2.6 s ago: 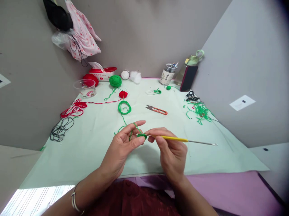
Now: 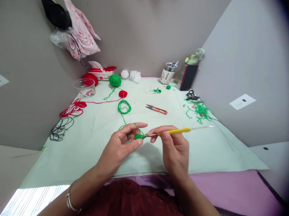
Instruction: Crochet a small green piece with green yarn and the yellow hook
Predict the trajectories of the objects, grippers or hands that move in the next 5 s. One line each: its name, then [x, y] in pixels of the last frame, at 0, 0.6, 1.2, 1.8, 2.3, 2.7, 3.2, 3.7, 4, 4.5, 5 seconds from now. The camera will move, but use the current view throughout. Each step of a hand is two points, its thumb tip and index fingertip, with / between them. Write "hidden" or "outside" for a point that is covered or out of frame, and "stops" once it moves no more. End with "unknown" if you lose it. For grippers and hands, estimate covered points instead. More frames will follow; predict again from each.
yellow-handled crochet hook: [177, 131] [182, 146] [158, 168] [180, 136] [173, 149] [175, 133] [180, 145] [176, 138] [158, 163] [175, 130] [170, 164]
left hand: [144, 138]/[146, 126] [142, 137]/[146, 127] [142, 133]/[143, 122] [144, 134]/[148, 124] [146, 133]/[148, 125] [144, 132]/[149, 127] [143, 136]/[143, 124] [147, 136]/[148, 123] [146, 133]/[147, 123] [145, 137]/[148, 128] [145, 137]/[144, 123]
right hand: [162, 131]/[154, 133] [158, 141]/[150, 138] [149, 144]/[139, 140] [163, 134]/[155, 133] [154, 138]/[146, 135] [157, 131]/[150, 130] [156, 138]/[146, 136] [158, 133]/[150, 134] [149, 140]/[141, 136] [160, 130]/[153, 132] [150, 144]/[141, 141]

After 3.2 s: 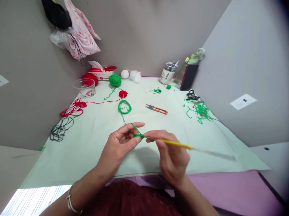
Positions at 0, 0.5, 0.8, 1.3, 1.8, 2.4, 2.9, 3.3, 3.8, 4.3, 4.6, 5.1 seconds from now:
yellow-handled crochet hook: [180, 145] [176, 138] [158, 164] [175, 130] [170, 164] [170, 149] [162, 117] [144, 105] [139, 106] [141, 106] [140, 104] [144, 111]
small green crochet piece: [139, 137] [144, 138] [142, 135] [143, 139] [139, 137] [141, 136] [139, 131] [127, 118] [128, 118] [131, 112] stops
left hand: [143, 136]/[143, 124] [147, 136]/[148, 123] [146, 133]/[146, 123] [144, 137]/[148, 128] [145, 137]/[143, 123] [148, 136]/[145, 121] [143, 122]/[145, 120] [136, 107]/[133, 115] [131, 108]/[130, 115] [135, 107]/[136, 110] [133, 106]/[135, 111] [132, 105]/[134, 111]
right hand: [155, 139]/[146, 137] [158, 133]/[150, 134] [149, 140]/[141, 137] [160, 130]/[153, 132] [149, 144]/[141, 142] [150, 139]/[143, 135] [150, 115]/[145, 118] [133, 106]/[132, 111] [127, 107]/[127, 114] [131, 106]/[131, 111] [132, 104]/[130, 109] [133, 111]/[130, 112]

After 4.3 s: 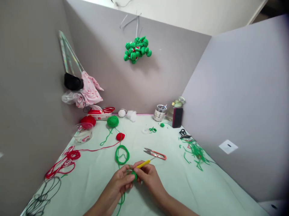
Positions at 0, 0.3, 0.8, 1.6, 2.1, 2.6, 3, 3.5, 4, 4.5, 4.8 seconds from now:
yellow-handled crochet hook: [143, 164] [142, 160] [145, 166] [165, 195] outside outside outside outside outside outside outside
small green crochet piece: [134, 176] [134, 170] [133, 168] [141, 206] outside outside outside outside outside outside outside
left hand: [139, 173]/[137, 170] [134, 165]/[136, 166] [133, 163]/[134, 167] [146, 205]/[145, 182] outside/[164, 209] outside/[159, 215] outside/[160, 200] outside/[163, 205] outside/[160, 207] outside/[158, 200] outside/[160, 203]
right hand: [134, 167]/[132, 169] [133, 162]/[131, 166] [133, 167]/[131, 168] [150, 196]/[144, 197] outside outside outside outside outside outside outside

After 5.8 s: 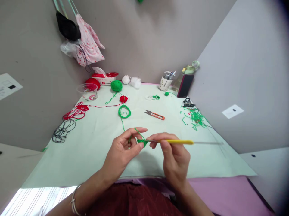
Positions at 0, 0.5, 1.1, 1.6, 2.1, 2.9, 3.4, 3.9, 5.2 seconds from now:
yellow-handled crochet hook: [180, 142] [175, 141] [173, 141] [173, 133] [170, 135] [175, 157] [175, 137] [182, 145] [174, 135]
left hand: [146, 141]/[146, 131] [149, 141]/[149, 129] [150, 139]/[150, 127] [149, 140]/[147, 125] [150, 144]/[151, 127] [147, 140]/[145, 128] [148, 139]/[148, 126] [147, 142]/[145, 126] [149, 141]/[150, 131]
right hand: [159, 140]/[151, 140] [160, 137]/[153, 139] [159, 135]/[152, 137] [162, 132]/[154, 136] [160, 133]/[153, 137] [154, 146]/[146, 144] [162, 135]/[155, 136] [162, 142]/[153, 142] [161, 134]/[154, 137]

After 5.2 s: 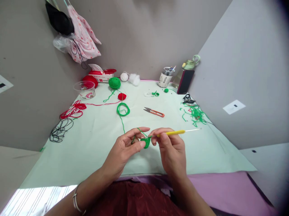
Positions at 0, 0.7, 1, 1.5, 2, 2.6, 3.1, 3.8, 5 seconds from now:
yellow-handled crochet hook: [173, 133] [181, 148] [174, 143] [169, 140] [174, 149] [173, 140] [168, 140] [166, 159] [173, 138]
small green crochet piece: [146, 142] [142, 139] [143, 139] [144, 140] [139, 140] [142, 139] [143, 140] [140, 139] [145, 143]
left hand: [148, 140]/[149, 130] [146, 137]/[148, 127] [149, 139]/[148, 126] [147, 138]/[148, 127] [145, 139]/[143, 128] [148, 139]/[146, 126] [147, 138]/[147, 128] [146, 138]/[142, 126] [147, 139]/[146, 127]
right hand: [160, 132]/[153, 135] [159, 140]/[150, 138] [152, 139]/[146, 137] [154, 135]/[148, 136] [152, 142]/[144, 140] [152, 138]/[145, 137] [155, 135]/[148, 137] [149, 146]/[141, 142] [155, 135]/[149, 135]

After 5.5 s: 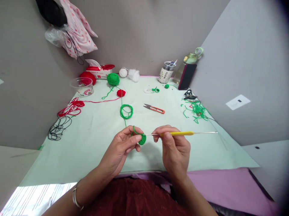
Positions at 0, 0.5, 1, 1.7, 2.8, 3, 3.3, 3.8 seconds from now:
yellow-handled crochet hook: [180, 134] [180, 136] [178, 141] [174, 130] [174, 146] [173, 137] [172, 130] [177, 150]
small green crochet piece: [142, 139] [142, 140] [148, 144] [145, 142] [144, 137] [144, 138] [144, 140] [140, 137]
left hand: [144, 134]/[142, 134] [145, 136]/[143, 137] [151, 145]/[143, 120] [148, 138]/[144, 121] [146, 132]/[147, 125] [147, 135]/[146, 126] [146, 136]/[147, 127] [144, 136]/[143, 126]
right hand: [164, 131]/[157, 134] [160, 133]/[153, 136] [158, 136]/[151, 138] [165, 130]/[156, 134] [155, 137]/[148, 134] [156, 133]/[150, 134] [161, 129]/[153, 132] [155, 142]/[146, 139]

